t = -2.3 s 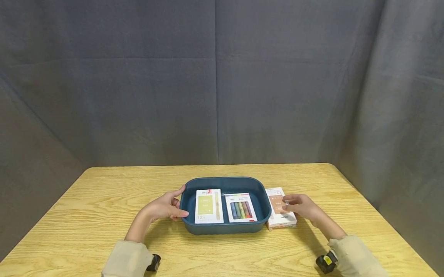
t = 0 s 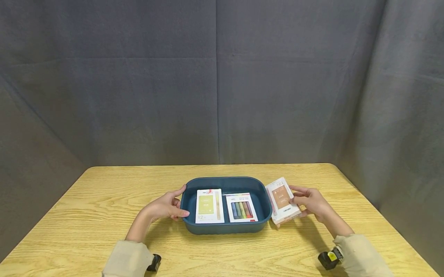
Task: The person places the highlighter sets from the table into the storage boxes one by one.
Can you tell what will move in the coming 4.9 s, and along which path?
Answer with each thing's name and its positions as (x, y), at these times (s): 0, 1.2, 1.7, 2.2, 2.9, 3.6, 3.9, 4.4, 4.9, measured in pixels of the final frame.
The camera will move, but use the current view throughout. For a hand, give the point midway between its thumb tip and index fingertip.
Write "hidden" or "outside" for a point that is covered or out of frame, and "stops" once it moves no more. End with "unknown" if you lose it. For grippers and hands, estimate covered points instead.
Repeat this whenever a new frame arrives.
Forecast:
white highlighter box with orange label: (283, 201) (287, 192) (287, 189) (281, 189) (271, 191) (262, 195) (257, 196) (252, 198) (250, 199)
right hand: (287, 190) (293, 182) (295, 180) (289, 182) (281, 184) (271, 186) (267, 187) (262, 188) (258, 191)

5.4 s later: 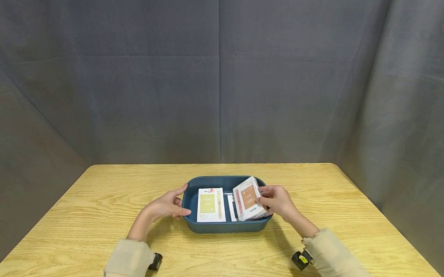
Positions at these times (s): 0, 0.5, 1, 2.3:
right hand: (256, 191) (254, 193) (253, 196) (257, 203)

